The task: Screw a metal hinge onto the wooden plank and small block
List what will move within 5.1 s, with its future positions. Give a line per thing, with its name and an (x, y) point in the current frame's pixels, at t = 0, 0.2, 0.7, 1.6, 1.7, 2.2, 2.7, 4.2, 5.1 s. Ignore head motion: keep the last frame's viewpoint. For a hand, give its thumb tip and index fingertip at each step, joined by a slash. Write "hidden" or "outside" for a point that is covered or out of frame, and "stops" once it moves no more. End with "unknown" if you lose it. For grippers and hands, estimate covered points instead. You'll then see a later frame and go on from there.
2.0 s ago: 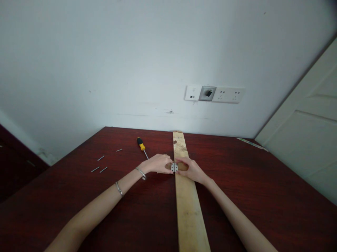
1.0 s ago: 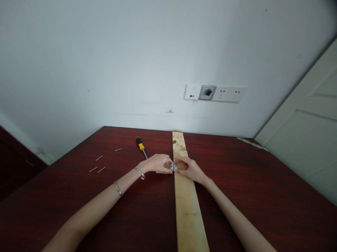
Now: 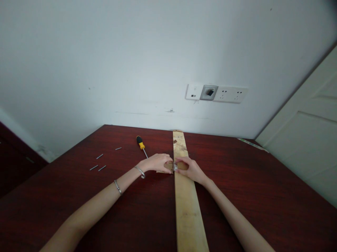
long silver screw: (118, 148) (118, 148) (118, 148) (118, 148) (118, 148) (118, 149) (117, 149) (177, 153) (178, 155)
left hand: (171, 174)/(171, 166) (171, 175)/(171, 163) (171, 175)/(171, 164) (172, 164)/(173, 157) (171, 162)/(173, 156) (127, 145)/(130, 144) (117, 150)/(117, 150) (177, 156)/(177, 157) (178, 158)/(179, 158)
right hand: (177, 171)/(175, 160) (177, 170)/(175, 160) (177, 171)/(175, 160) (190, 159)/(187, 156) (191, 159)/(188, 156) (188, 161)/(185, 160) (188, 161)/(185, 160) (186, 159)/(183, 158) (180, 156)/(179, 156)

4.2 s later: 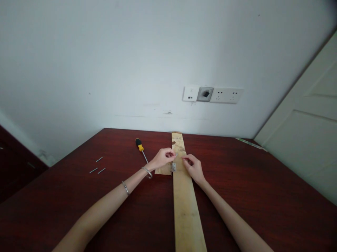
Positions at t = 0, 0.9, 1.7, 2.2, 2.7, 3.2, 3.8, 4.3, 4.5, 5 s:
long silver screw: (174, 154) (176, 156) (175, 164) stops
long silver screw: (102, 171) (102, 171) (102, 171) (102, 171) (102, 171) (102, 171) (102, 171) (102, 171) (102, 171) (137, 159)
left hand: (175, 157)/(175, 158) (176, 159)/(177, 159) (166, 146)/(169, 145) (166, 146)/(169, 145) (166, 147)/(169, 146) (157, 147)/(160, 145) (98, 170)/(98, 172) (100, 172)/(98, 176) (100, 171)/(98, 175) (134, 161)/(133, 164)
right hand: (184, 160)/(181, 159) (177, 157)/(177, 157) (176, 161)/(175, 162) (175, 163)/(175, 164) (175, 164)/(175, 164) (187, 155)/(185, 157) (186, 157)/(185, 159) stops

